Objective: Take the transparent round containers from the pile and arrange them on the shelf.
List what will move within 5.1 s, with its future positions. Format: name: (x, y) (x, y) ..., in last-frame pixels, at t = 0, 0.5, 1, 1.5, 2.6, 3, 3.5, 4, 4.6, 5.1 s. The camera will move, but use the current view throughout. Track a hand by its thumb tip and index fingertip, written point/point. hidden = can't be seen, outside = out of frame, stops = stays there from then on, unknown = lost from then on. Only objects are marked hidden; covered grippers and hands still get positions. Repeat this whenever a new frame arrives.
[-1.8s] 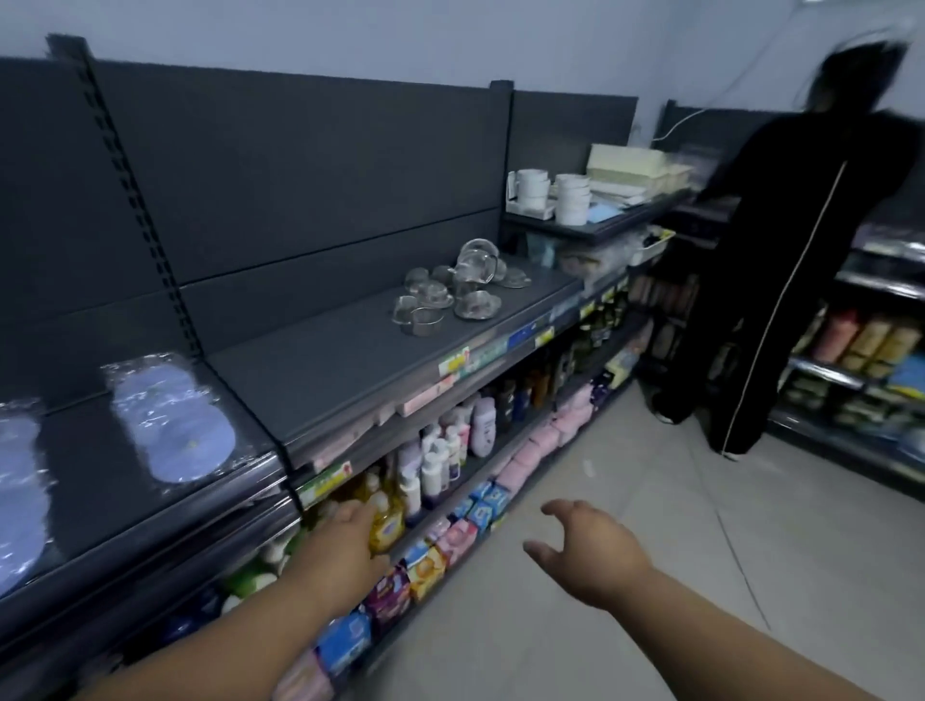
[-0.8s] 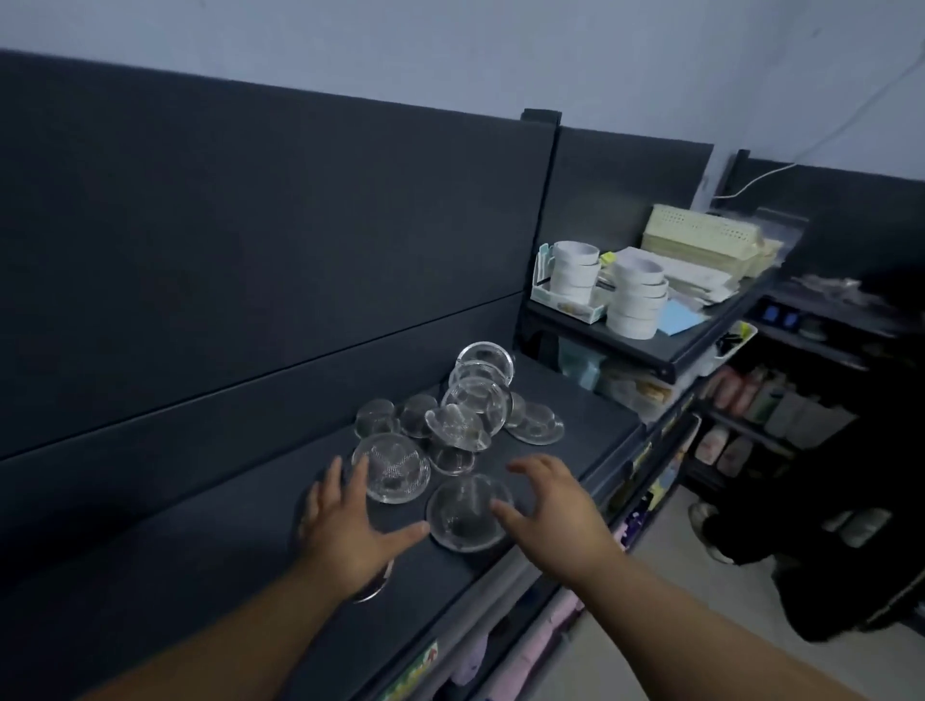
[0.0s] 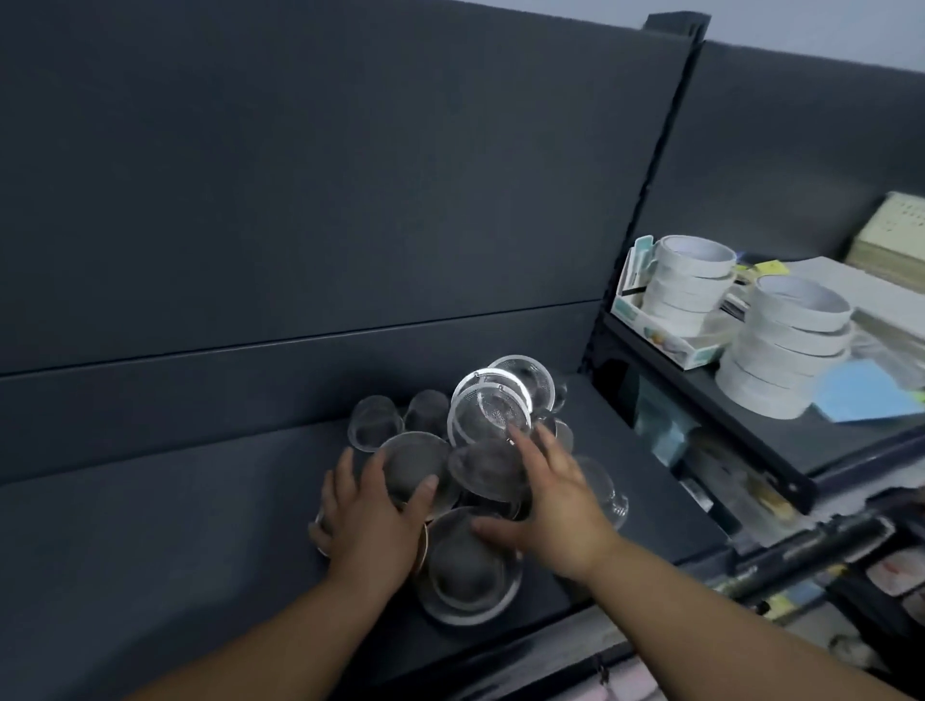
small clear mesh cup: (436, 546) (436, 546) (436, 546) (436, 546) (432, 542) (437, 469) (410, 448) (216, 481) outside outside
small clear mesh cup: hidden hidden hidden hidden (503, 465) (512, 427) (489, 433) (300, 464) outside outside
wide-rimmed clear round dish: (488, 470) (484, 458) (491, 433) (476, 453) (415, 465) stops
left hand: (429, 471)/(383, 441) (430, 495)/(390, 456) (437, 445)/(410, 415) (518, 472)/(485, 447) (448, 580)/(458, 502) (405, 449)/(426, 454) (440, 438)/(404, 406) (238, 457)/(207, 421) outside outside
right hand: (472, 525)/(513, 417) (473, 490)/(499, 423) (502, 468)/(498, 403) (494, 493)/(500, 380) (485, 468)/(500, 412) (499, 433)/(522, 398) (484, 421)/(468, 424) (301, 443)/(278, 459) outside outside

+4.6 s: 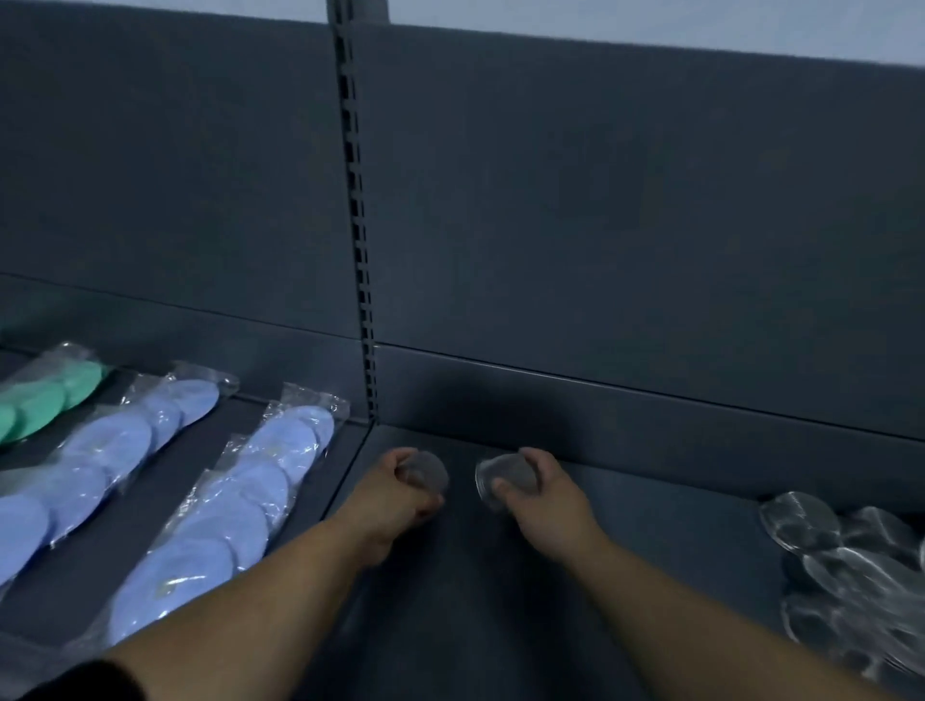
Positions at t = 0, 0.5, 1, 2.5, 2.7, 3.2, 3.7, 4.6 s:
small clear mesh cup: (423, 473) (418, 458) (419, 447) stops
small clear mesh cup: (504, 478) (484, 472) (507, 466) stops
small clear mesh cup: hidden hidden hidden (876, 652) (858, 652) (719, 601) (442, 517) (404, 515)
small clear mesh cup: hidden hidden hidden outside outside outside (592, 519) (580, 484)
left hand: (442, 504)/(426, 457) (430, 469)/(409, 421) (429, 459)/(402, 403) (892, 683)/(812, 580) (878, 686)/(802, 579) (748, 632)/(691, 538) (464, 544)/(436, 486) (408, 529)/(414, 478)
right hand: (494, 480)/(515, 451) (474, 476)/(494, 431) (495, 470)/(522, 426) outside outside outside (589, 532)/(596, 483) (567, 526)/(562, 476)

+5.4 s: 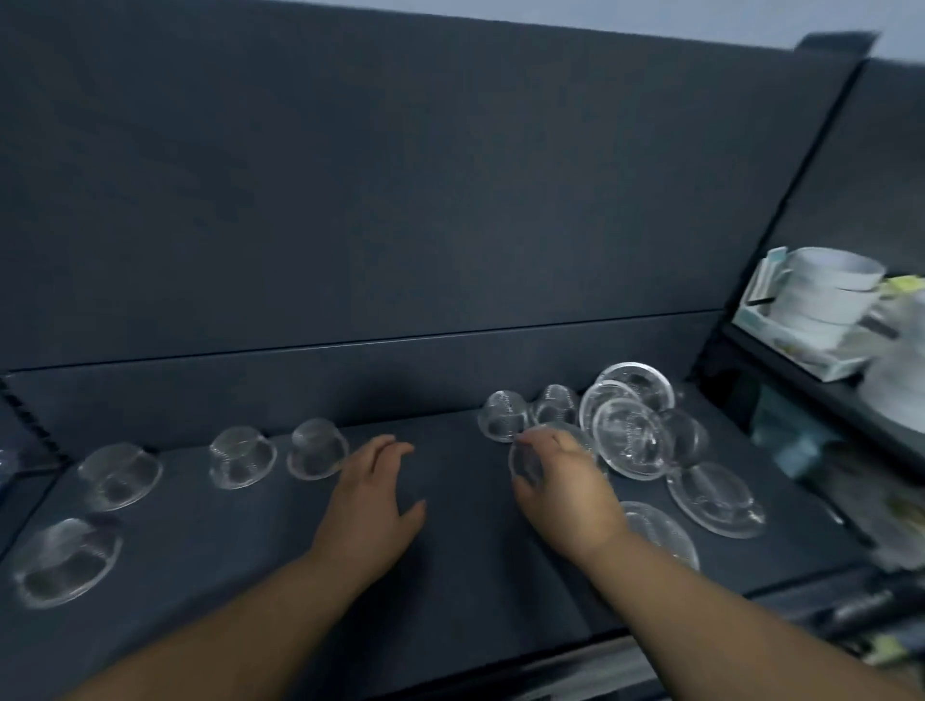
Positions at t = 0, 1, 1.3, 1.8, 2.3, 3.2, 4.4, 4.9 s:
small clear mesh cup: (503, 415) (506, 411) (517, 391) (498, 416) (245, 523) (241, 531) hidden hidden
small clear mesh cup: (684, 437) (683, 438) (689, 429) (601, 400) (371, 486) (307, 516) (316, 513) (316, 513)
left hand: (427, 494)/(412, 436) (525, 418)/(497, 381) (540, 396)/(513, 356) (527, 427)/(498, 376) (255, 537)/(211, 484) (220, 542)/(210, 483) (583, 439)/(559, 399) (571, 410)/(555, 370)
right hand: (517, 476)/(516, 436) (689, 465)/(672, 406) (690, 450)/(692, 411) (598, 426)/(612, 367) (358, 518)/(367, 453) (293, 530)/(312, 469) (684, 430)/(701, 392) (681, 401)/(683, 376)

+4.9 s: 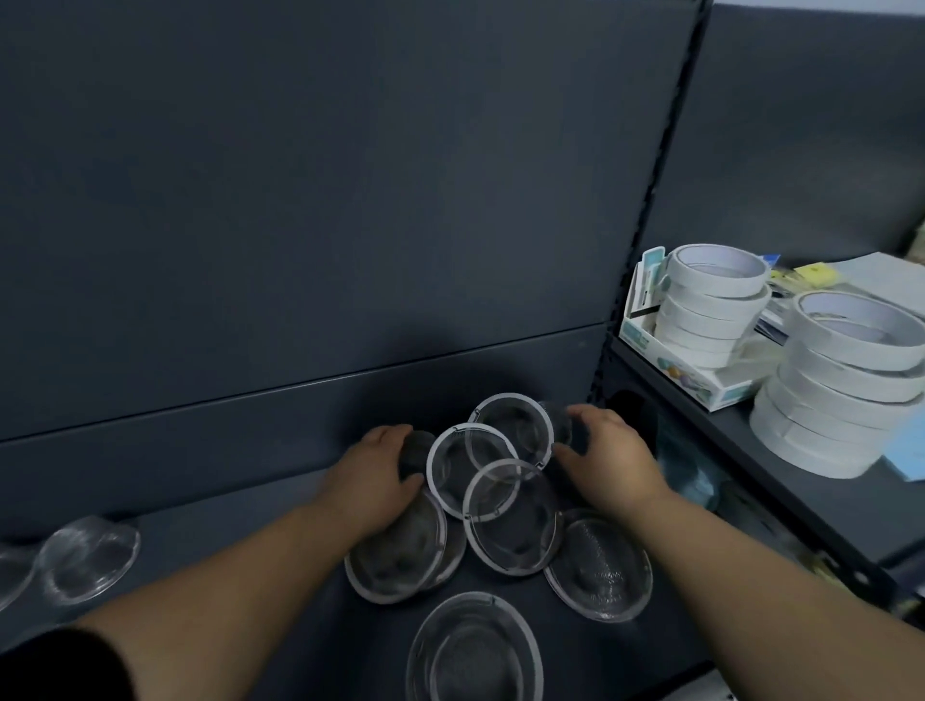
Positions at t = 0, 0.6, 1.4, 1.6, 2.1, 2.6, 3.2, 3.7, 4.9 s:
small clear mesh cup: (416, 451) (423, 453) (432, 454) (434, 455) (430, 450) (361, 498) outside outside outside
small clear mesh cup: (561, 425) (551, 427) (537, 429) (534, 427) (534, 416) (468, 468) (41, 693) outside outside
wide-rimmed clear round dish: (510, 429) (512, 417) (469, 450) stops
left hand: (421, 469)/(409, 416) (432, 468)/(419, 421) (441, 465)/(410, 408) (442, 461)/(413, 407) (440, 460)/(409, 400) (368, 525)/(330, 452) outside outside outside/(110, 673)
right hand: (553, 444)/(561, 410) (537, 409)/(530, 403) (527, 441)/(531, 416) (528, 439)/(539, 396) (529, 428)/(540, 380) (449, 489)/(465, 416) outside/(11, 625) outside outside/(311, 660)

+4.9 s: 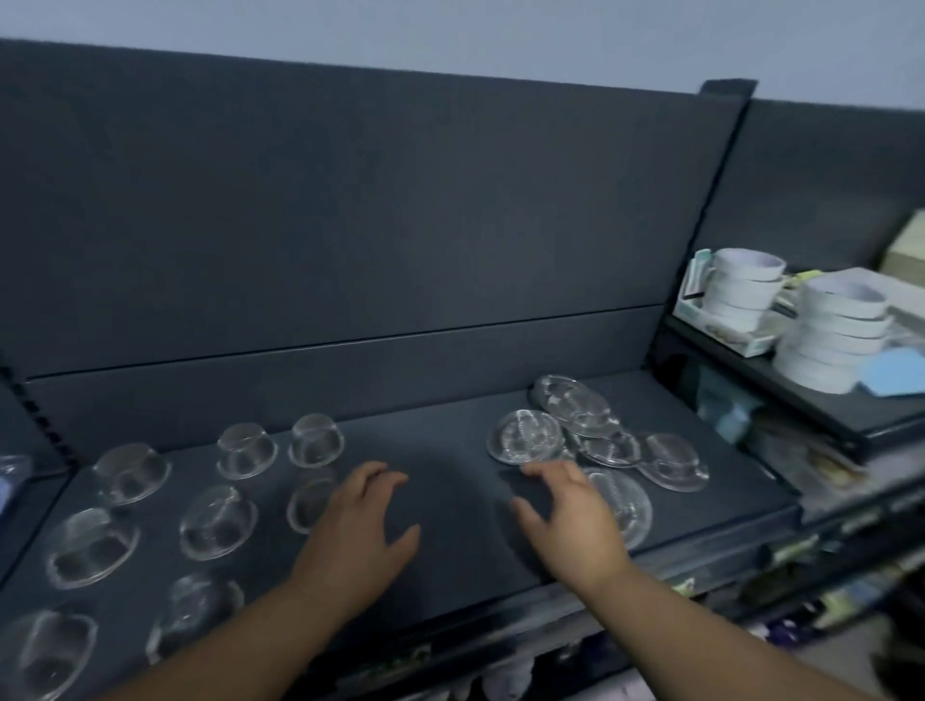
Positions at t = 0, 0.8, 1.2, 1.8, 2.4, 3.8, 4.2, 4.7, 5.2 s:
clear round mesh container: (622, 507) (622, 507) (622, 507) (622, 507) (608, 505) (532, 511) (427, 532) (338, 572) (334, 571)
wide-rimmed clear round dish: (584, 412) (584, 412) (584, 412) (633, 405) (617, 440) (599, 438) (507, 439) (396, 472) (392, 441)
wide-rimmed clear round dish: (671, 461) (656, 457) (638, 452) (613, 445) stops
left hand: (421, 519)/(409, 465) (542, 437)/(528, 400) (543, 431)/(518, 393) (539, 433)/(515, 395) (630, 521)/(619, 459) (555, 521)/(524, 458) (446, 542)/(416, 475) (366, 565)/(333, 501) (362, 548)/(350, 523)
right hand: (516, 503)/(518, 471) (661, 465)/(653, 430) (631, 463)/(613, 437) (665, 393)/(658, 411) (646, 430)/(645, 409) (601, 450)/(603, 409) (507, 461)/(503, 409) (397, 484)/(389, 441) (391, 446)/(384, 417)

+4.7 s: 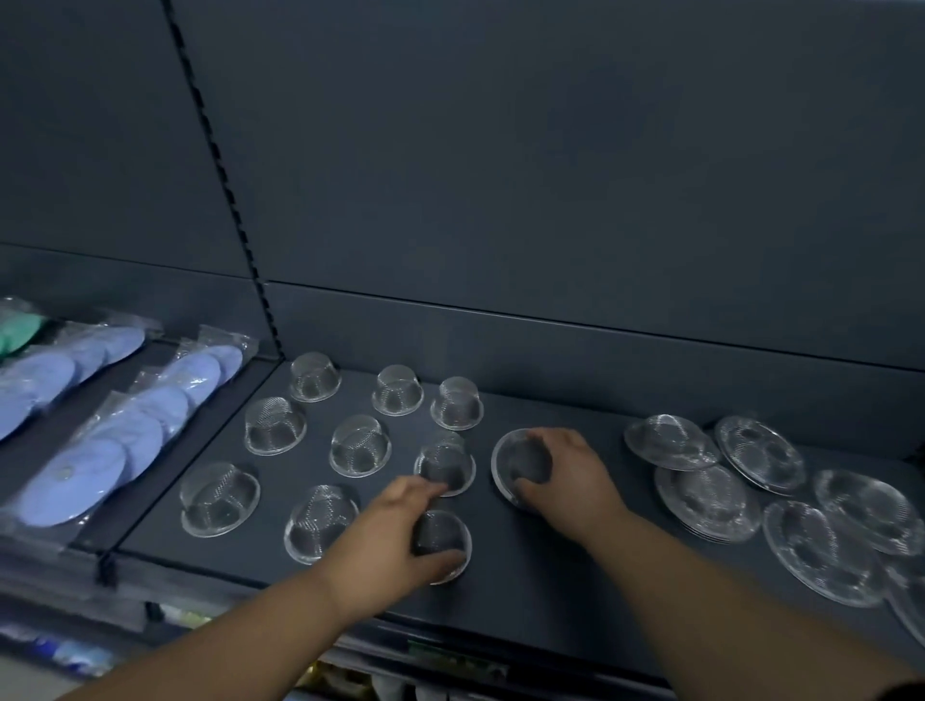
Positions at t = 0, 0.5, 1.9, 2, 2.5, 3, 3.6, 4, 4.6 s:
wide-rimmed clear round dish: (523, 467) (527, 430) (537, 432) stops
wide-rimmed clear round dish: (671, 441) (671, 441) (685, 440) (686, 440) (665, 440) (572, 554) (548, 582) (550, 595) (519, 570)
wide-rimmed clear round dish: (822, 552) (822, 552) (808, 548) (812, 548) (806, 539) (670, 548) (643, 603) (663, 622) (690, 630)
left hand: (466, 554)/(454, 474) (467, 537)/(463, 502) (707, 443)/(664, 408) (709, 444)/(667, 411) (682, 445)/(635, 402) (581, 566)/(564, 489) (566, 590)/(552, 520) (577, 596)/(556, 541) (659, 565)/(631, 501)
right hand: (520, 482)/(526, 433) (527, 438)/(528, 405) (818, 567)/(810, 500) (825, 566)/(816, 501) (806, 554)/(815, 491) (664, 562)/(677, 494) (636, 626)/(638, 542) (649, 636)/(661, 563) (733, 562)/(748, 544)

